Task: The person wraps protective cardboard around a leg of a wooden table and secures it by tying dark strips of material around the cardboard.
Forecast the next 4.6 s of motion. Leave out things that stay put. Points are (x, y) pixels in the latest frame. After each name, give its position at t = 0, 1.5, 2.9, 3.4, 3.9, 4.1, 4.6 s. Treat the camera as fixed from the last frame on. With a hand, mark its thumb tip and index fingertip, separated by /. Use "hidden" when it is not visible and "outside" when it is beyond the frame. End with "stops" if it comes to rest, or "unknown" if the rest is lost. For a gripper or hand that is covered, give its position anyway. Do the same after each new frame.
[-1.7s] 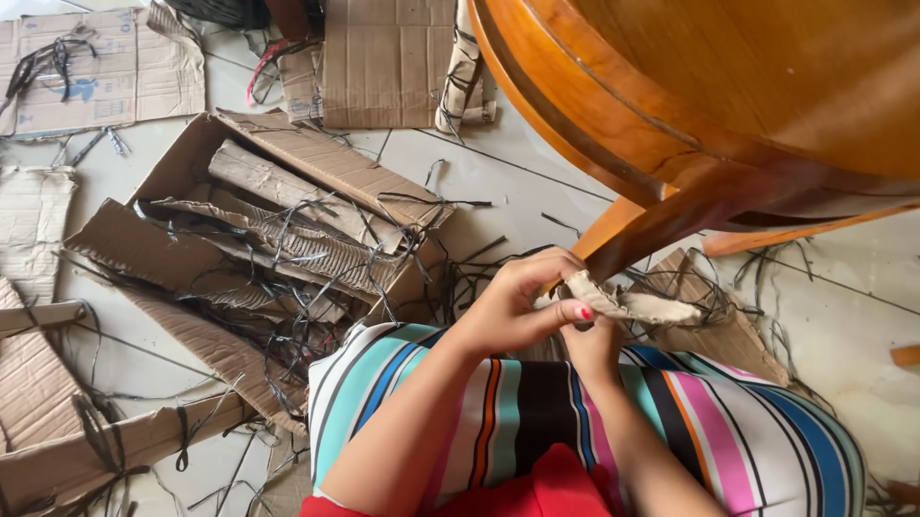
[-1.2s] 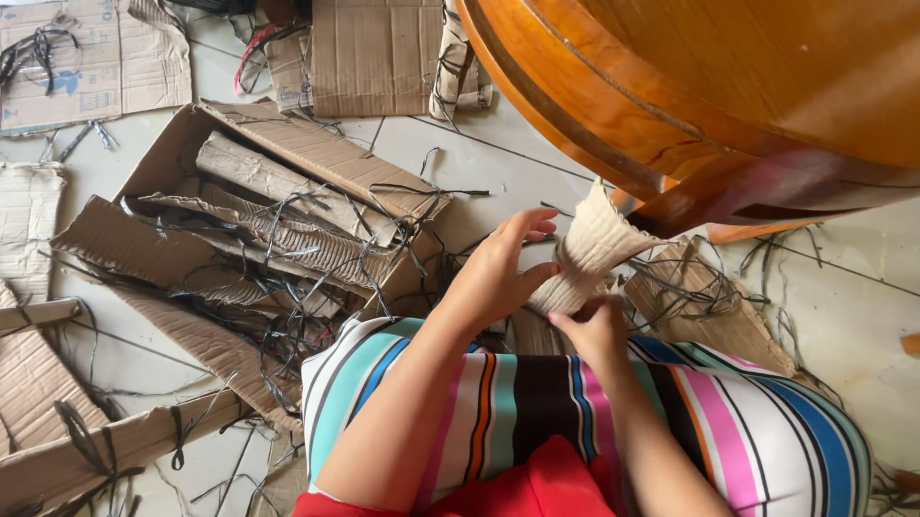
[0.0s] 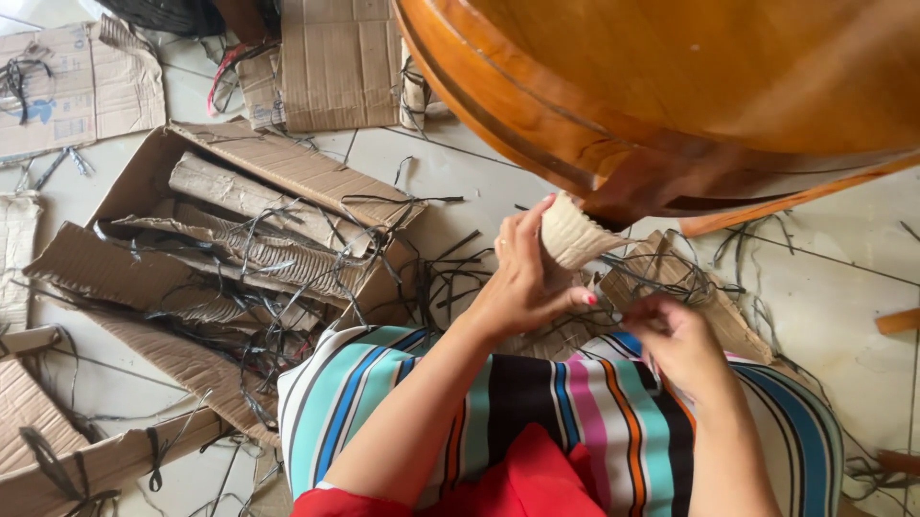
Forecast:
pale corrugated cardboard piece: (566, 250) (560, 269) (556, 291) (565, 297) (560, 304) stops
dark plastic tie strip: (627, 317) (639, 308) (640, 282) (610, 265) (609, 259) (596, 257) (509, 326)
left hand: (596, 304)/(548, 196) (570, 264)/(547, 244) (582, 266)/(551, 200) (585, 264)/(538, 208) (550, 250)/(506, 188) (457, 205)/(440, 185) (482, 298)/(471, 251)
right hand: (626, 319)/(627, 310) (638, 269)/(639, 257) (657, 293)/(654, 279) (636, 276)/(630, 265) (620, 273)/(626, 256) (613, 277)/(611, 265) (532, 375)/(536, 299)

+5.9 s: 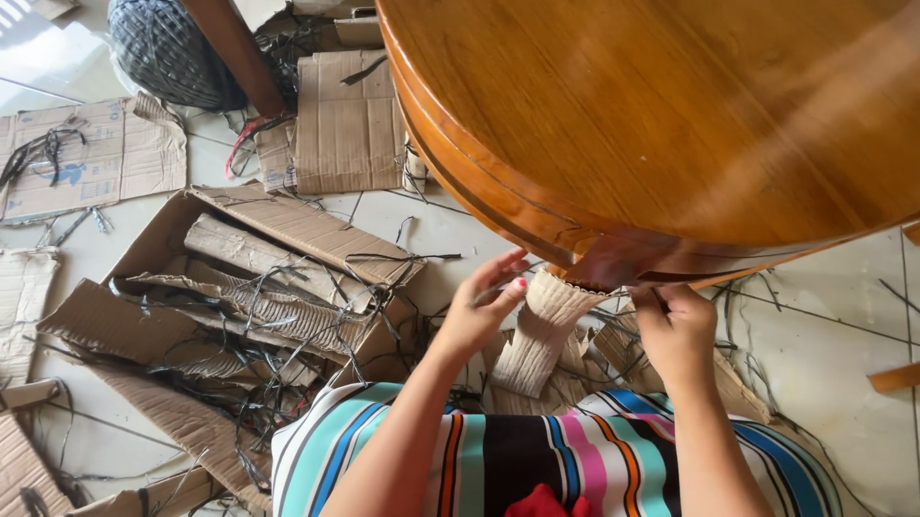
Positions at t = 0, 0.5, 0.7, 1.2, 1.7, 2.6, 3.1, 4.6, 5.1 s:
dark plastic tie strip: (506, 290) (535, 267) (535, 273) (547, 308) (550, 326) (591, 324) (588, 309) (586, 327) (571, 310)
left hand: (529, 284)/(523, 247) (530, 279)/(527, 264) (536, 290)/(529, 270) (544, 292)/(542, 285) (544, 301)/(544, 307) (575, 314)/(598, 308) (577, 315)/(585, 312) (562, 333)/(564, 347) (521, 300)/(522, 306)
right hand: (635, 284)/(632, 300) (620, 288)/(624, 309) (621, 285)/(622, 297) (616, 323)/(651, 282) (576, 299)/(628, 310) (576, 367)/(576, 350) (613, 318)/(597, 321) (609, 319)/(617, 322) (607, 307)/(615, 314)

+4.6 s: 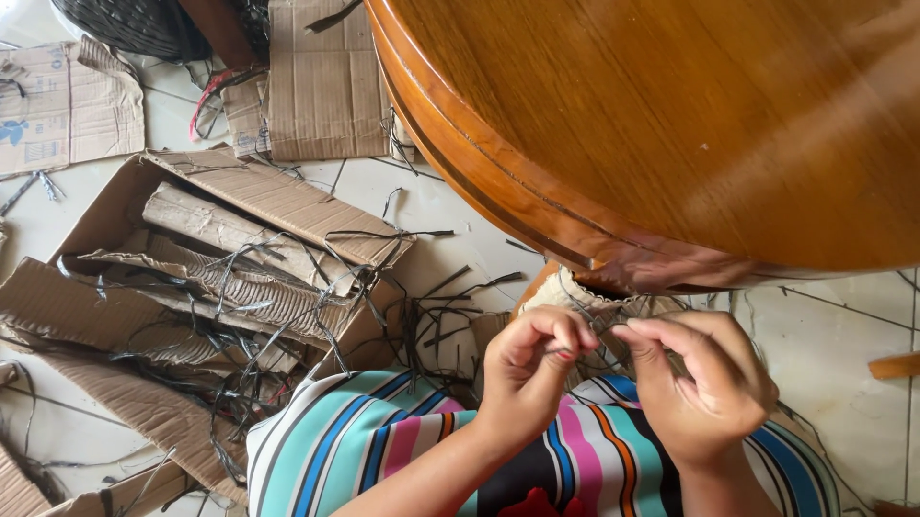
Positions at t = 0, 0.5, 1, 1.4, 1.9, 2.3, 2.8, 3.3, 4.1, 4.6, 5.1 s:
dark plastic tie strip: (601, 330) (581, 306) (600, 304) (581, 296) (587, 294) (580, 293) (593, 302) (591, 295) (566, 285) (571, 289) (579, 296)
left hand: (573, 337)/(575, 353) (526, 296)/(528, 303) (571, 308)/(559, 306) (526, 266)/(540, 304) (537, 255)/(547, 292) (570, 321)/(562, 296) (573, 309)/(573, 306) (574, 301)/(562, 306) (565, 307)/(543, 255) (560, 301)/(536, 299) (571, 310)/(545, 239)
right hand: (627, 323)/(635, 326) (619, 301)/(628, 309) (635, 297)/(647, 307) (614, 342)/(619, 343) (624, 333)/(617, 338) (608, 330)/(610, 326) (620, 322)/(615, 328) (568, 331)/(564, 331) (589, 312)/(588, 300) (586, 309)/(583, 299) (596, 313)/(595, 305)

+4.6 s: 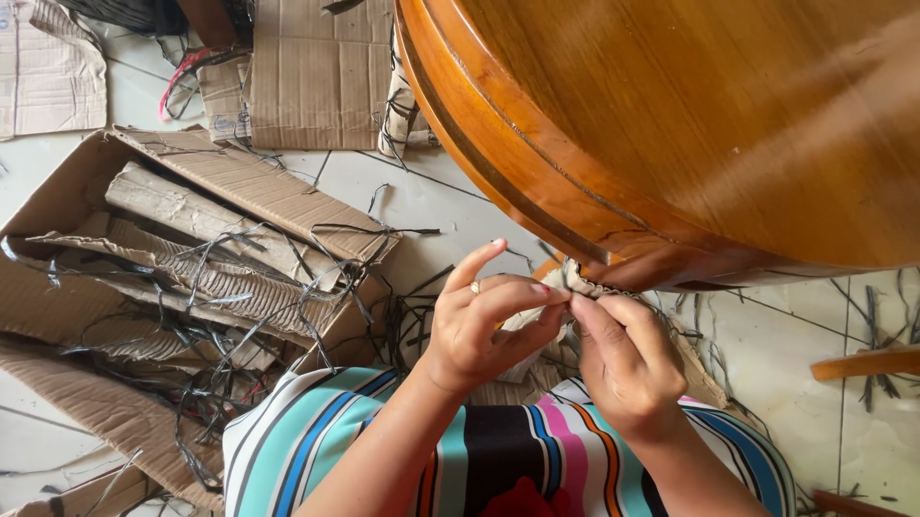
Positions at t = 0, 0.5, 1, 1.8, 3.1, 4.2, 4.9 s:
dark plastic tie strip: hidden hidden hidden (431, 272) (446, 295) (500, 271) (554, 341)
left hand: (558, 298)/(539, 295) (568, 308)/(541, 239) (562, 305)/(546, 284) (419, 288)/(422, 263) (398, 301)/(417, 318) (469, 261)/(479, 255) (543, 346)/(541, 347)
right hand: (582, 307)/(580, 297) (593, 310)/(590, 304) (586, 313)/(598, 312) (457, 362)/(453, 355) (507, 358)/(503, 356) (584, 306)/(596, 320) (556, 365)/(557, 355)

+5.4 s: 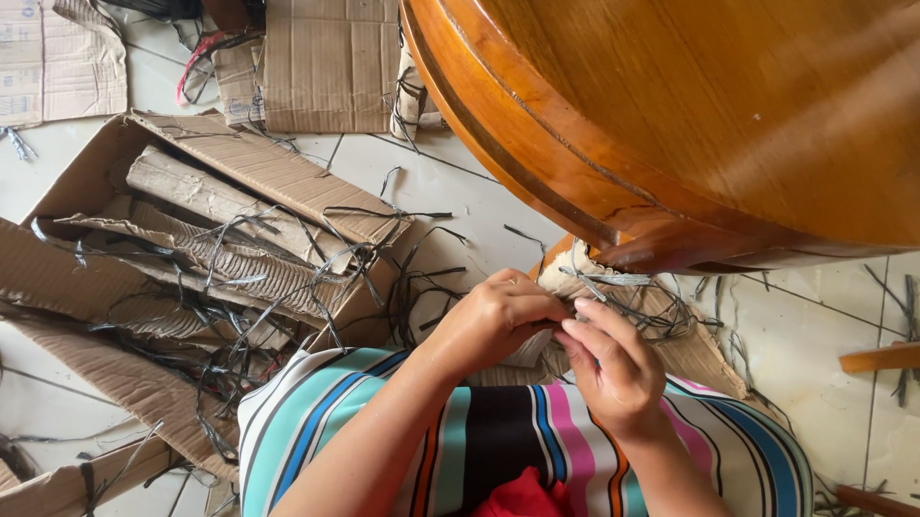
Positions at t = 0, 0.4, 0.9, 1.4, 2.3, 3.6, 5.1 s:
dark plastic tie strip: (566, 319) (561, 302) (540, 295) (544, 295) (554, 307) (543, 284) (541, 285)
left hand: (560, 319)/(563, 318) (541, 305)/(550, 289) (541, 319)/(539, 332) (514, 270)/(514, 303) (544, 312)/(542, 303) (525, 305)/(527, 265) (534, 299)/(511, 264)
right hand: (564, 336)/(572, 322) (568, 319)/(556, 312) (555, 318)/(550, 314) (569, 320)/(569, 318) (551, 331)/(547, 333) (544, 297)/(545, 304) (539, 302)/(557, 295)

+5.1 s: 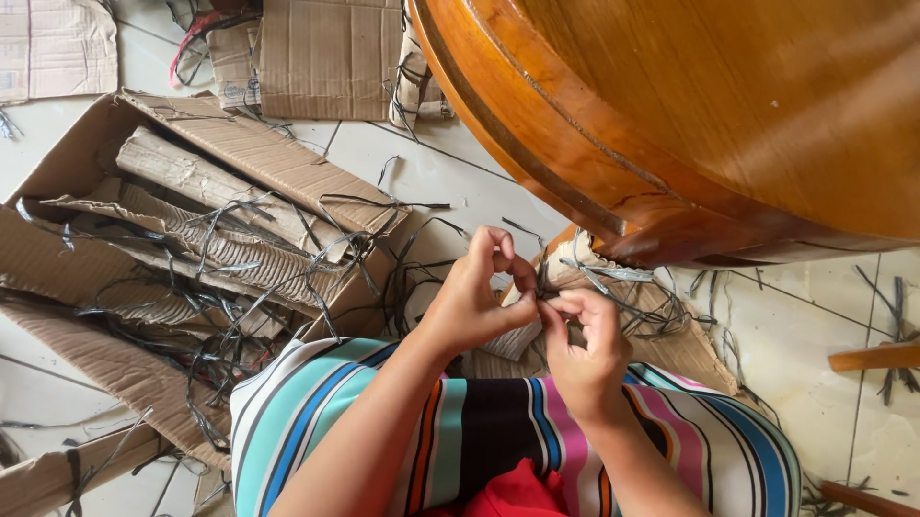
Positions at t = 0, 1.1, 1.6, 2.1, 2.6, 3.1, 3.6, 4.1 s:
pale corrugated cardboard piece: (553, 287) (553, 287) (553, 287) (553, 287) (553, 287) (558, 307) (575, 291) (600, 267)
round wooden table: (697, 101) (697, 101) (697, 101) (697, 101) (697, 101) (697, 101) (759, 97) (772, 93)
dark plastic tie strip: (542, 281) (561, 288) stops
dark plastic tie strip: hidden hidden (427, 247) (439, 276) (644, 328) (543, 337) (542, 328) (557, 318)
left hand: (535, 295)/(513, 259) (432, 260)/(434, 236) (406, 252)/(422, 233) (437, 253)/(431, 261) (511, 370)/(503, 286) (538, 339)/(528, 297) (545, 331)/(537, 287) (550, 312)/(548, 275)
right hand: (541, 299)/(558, 292) (432, 309)/(430, 294) (400, 276)/(405, 245) (452, 311)/(455, 294) (678, 353)/(666, 353) (522, 337)/(541, 335) (531, 323)/(541, 328) (541, 312)/(557, 320)

